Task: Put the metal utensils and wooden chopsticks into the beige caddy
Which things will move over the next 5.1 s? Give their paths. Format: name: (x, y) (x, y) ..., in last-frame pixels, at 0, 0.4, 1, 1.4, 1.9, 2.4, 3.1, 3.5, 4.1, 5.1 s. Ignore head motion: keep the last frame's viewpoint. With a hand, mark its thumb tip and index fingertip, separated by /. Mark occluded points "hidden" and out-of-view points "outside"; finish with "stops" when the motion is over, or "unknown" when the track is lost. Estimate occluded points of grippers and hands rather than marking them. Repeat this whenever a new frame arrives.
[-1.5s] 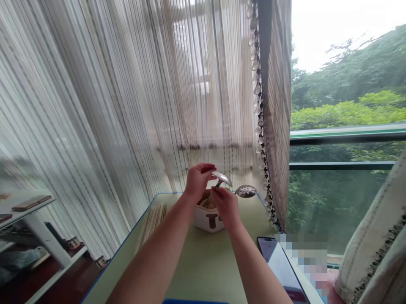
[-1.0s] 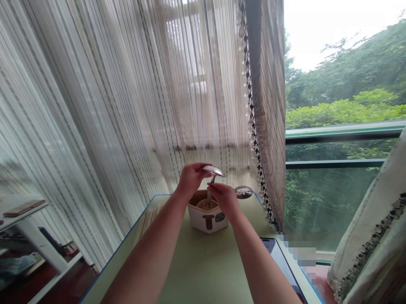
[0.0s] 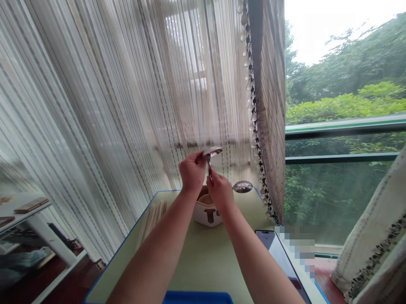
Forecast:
metal ladle: (209, 165) (215, 168) (220, 178) (221, 181) (232, 186) (235, 188) stops
left hand: (208, 154)/(206, 151) (219, 162)/(216, 153) (224, 175)/(224, 173) (224, 180)/(223, 180) (233, 187)/(233, 184) (234, 191)/(234, 187) (238, 193)/(239, 189) (236, 196)/(238, 191) (232, 196)/(236, 191) (165, 211)/(166, 208)
right hand: (210, 177)/(209, 168) (217, 179)/(214, 170) (220, 190)/(217, 180) (231, 198)/(227, 191) (250, 198)/(252, 192) (251, 197)/(255, 191) (254, 196)/(254, 193) (255, 197)/(256, 195) (256, 198)/(257, 196) (179, 235)/(171, 228)

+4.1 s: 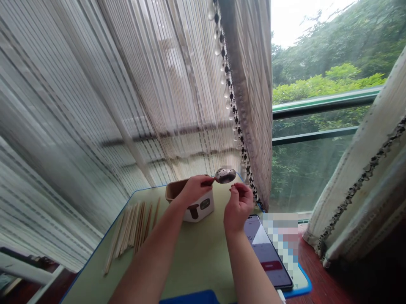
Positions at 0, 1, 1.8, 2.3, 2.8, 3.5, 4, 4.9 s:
wooden chopstick: (155, 216) (155, 216) (119, 265) (107, 279) (113, 267) (111, 254) (83, 259) (186, 153)
left hand: (213, 188)/(216, 181) (139, 214)/(141, 210) (147, 214)/(147, 210) (145, 217)/(150, 208) (143, 216)/(148, 208) (149, 216)/(154, 207) (154, 216)/(160, 209) (187, 173)/(190, 170)
right hand: (236, 187)/(237, 185) (157, 238)/(147, 231) (169, 228)/(165, 229) (157, 228)/(158, 219) (156, 224)/(156, 221) (154, 220)/(153, 214) (152, 220)/(147, 216) (184, 157)/(184, 148)

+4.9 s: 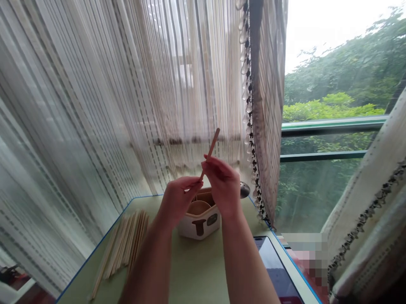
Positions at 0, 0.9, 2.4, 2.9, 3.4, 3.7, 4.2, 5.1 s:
wooden chopstick: (206, 163) (202, 169) (195, 179) (196, 184) (197, 184) (196, 184) (218, 184) (218, 184)
left hand: (202, 184)/(204, 181) (204, 181)/(207, 178) (197, 188)/(198, 185) (199, 189)/(199, 187) (197, 189)/(199, 190) (197, 189)/(197, 192) (162, 215)/(167, 203) (123, 246)/(129, 233)
right hand: (204, 166)/(204, 158) (203, 167)/(201, 161) (194, 173)/(192, 170) (196, 175)/(193, 174) (196, 174)/(194, 164) (196, 174)/(194, 168) (200, 167)/(199, 156) (146, 267)/(137, 269)

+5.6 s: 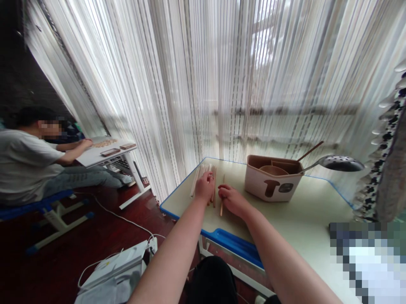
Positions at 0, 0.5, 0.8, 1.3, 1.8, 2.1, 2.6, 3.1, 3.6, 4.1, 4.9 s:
wooden chopstick: (223, 195) (233, 178) (236, 176) (244, 171) (232, 164) (232, 161) (286, 139) (308, 129) (297, 131) (290, 136) (282, 144)
left hand: (211, 179)/(212, 173) (216, 183)/(217, 175) (220, 185)/(221, 178) (226, 185)/(229, 185) (225, 181)/(228, 181) (227, 180)/(228, 178) (272, 163)/(272, 164) (290, 154)/(288, 156) (289, 150)/(290, 149) (283, 153)/(284, 151) (279, 155)/(279, 156)
right hand: (226, 198)/(220, 200) (233, 180)/(230, 176) (241, 175)/(241, 171) (247, 170)/(249, 168) (237, 145)/(235, 145) (238, 145)/(235, 144) (311, 116)/(305, 114) (317, 121)/(315, 121) (309, 120)/(306, 115) (299, 122)/(294, 123) (286, 132)/(282, 132)

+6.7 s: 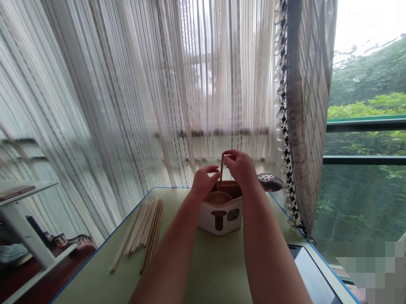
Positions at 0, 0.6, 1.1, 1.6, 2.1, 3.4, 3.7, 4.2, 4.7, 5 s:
wooden chopstick: (221, 173) (243, 171) stops
wooden chopstick: hidden hidden hidden (152, 241) (160, 237) (172, 206) (171, 190) (176, 176) (183, 181) (179, 183)
left hand: (219, 173)/(219, 168) (210, 158)/(208, 153) (160, 184)/(162, 179) (139, 197)/(149, 198) (140, 197)/(156, 198) (143, 198)/(155, 200) (166, 205)/(167, 201) (178, 209)/(181, 202) (183, 214)/(184, 208) (182, 213)/(183, 206)
right hand: (226, 157)/(223, 153) (242, 140)/(240, 135) (178, 168)/(179, 163) (158, 235)/(150, 231) (162, 231)/(158, 231) (172, 207)/(168, 206) (165, 196)/(166, 198) (169, 185)/(173, 188) (175, 175)/(177, 181) (172, 175)/(174, 180)

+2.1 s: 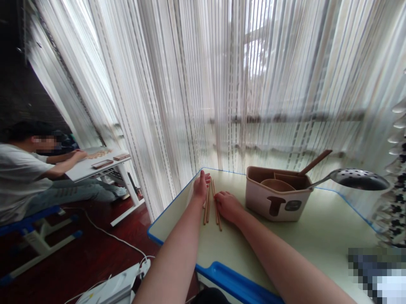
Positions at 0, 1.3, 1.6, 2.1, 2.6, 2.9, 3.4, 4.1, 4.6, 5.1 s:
wooden chopstick: (216, 205) (227, 183) (230, 170) (240, 157) (247, 162) (246, 163) (282, 139) (310, 132) (298, 145) (300, 144)
left hand: (201, 171)/(210, 175) (204, 172)/(211, 176) (222, 181)/(222, 179) (238, 186)/(239, 181) (243, 191)/(242, 187) (245, 189)/(243, 184) (271, 175)/(268, 169) (301, 158)/(304, 155) (298, 164)/(300, 162) (297, 165)/(303, 166)
right hand: (218, 201)/(214, 200) (227, 184)/(223, 183) (225, 173)/(224, 175) (234, 164)/(236, 167) (244, 154)/(243, 161) (244, 154)/(243, 159) (284, 137)/(276, 138) (312, 133)/(304, 129) (306, 138)/(301, 138) (304, 136)/(300, 133)

